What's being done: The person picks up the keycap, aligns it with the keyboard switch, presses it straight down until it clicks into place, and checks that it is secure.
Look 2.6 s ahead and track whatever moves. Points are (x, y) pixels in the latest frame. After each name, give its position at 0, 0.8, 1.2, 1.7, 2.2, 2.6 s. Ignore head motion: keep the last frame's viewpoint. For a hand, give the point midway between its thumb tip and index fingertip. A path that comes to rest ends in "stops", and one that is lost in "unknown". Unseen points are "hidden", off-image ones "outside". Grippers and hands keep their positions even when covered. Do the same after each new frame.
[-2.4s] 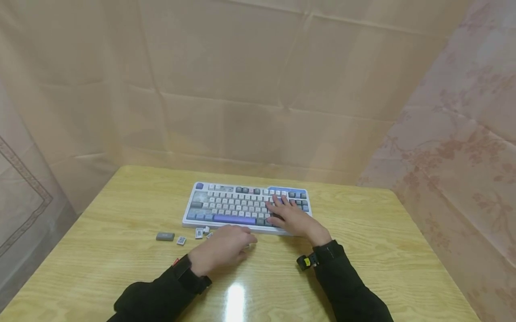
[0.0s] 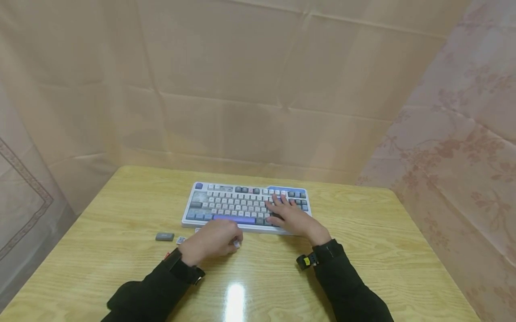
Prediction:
small white keycap: (237, 243) (235, 238) (231, 228) (214, 210) (207, 208) hidden
left hand: (238, 247) (238, 242) (235, 231) (218, 213) (212, 210) unknown

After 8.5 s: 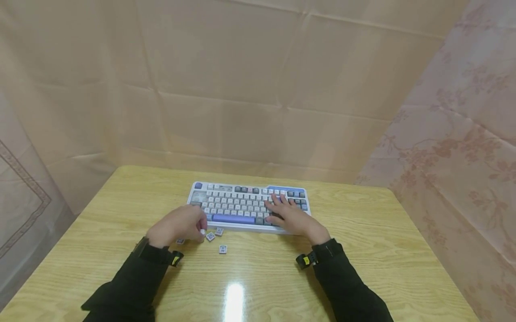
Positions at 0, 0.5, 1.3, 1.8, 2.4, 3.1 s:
small white keycap: (203, 232) (204, 235) (205, 234) (206, 235) (207, 232) (217, 203)
left hand: (205, 236) (207, 239) (210, 238) (209, 240) (210, 236) (220, 206)

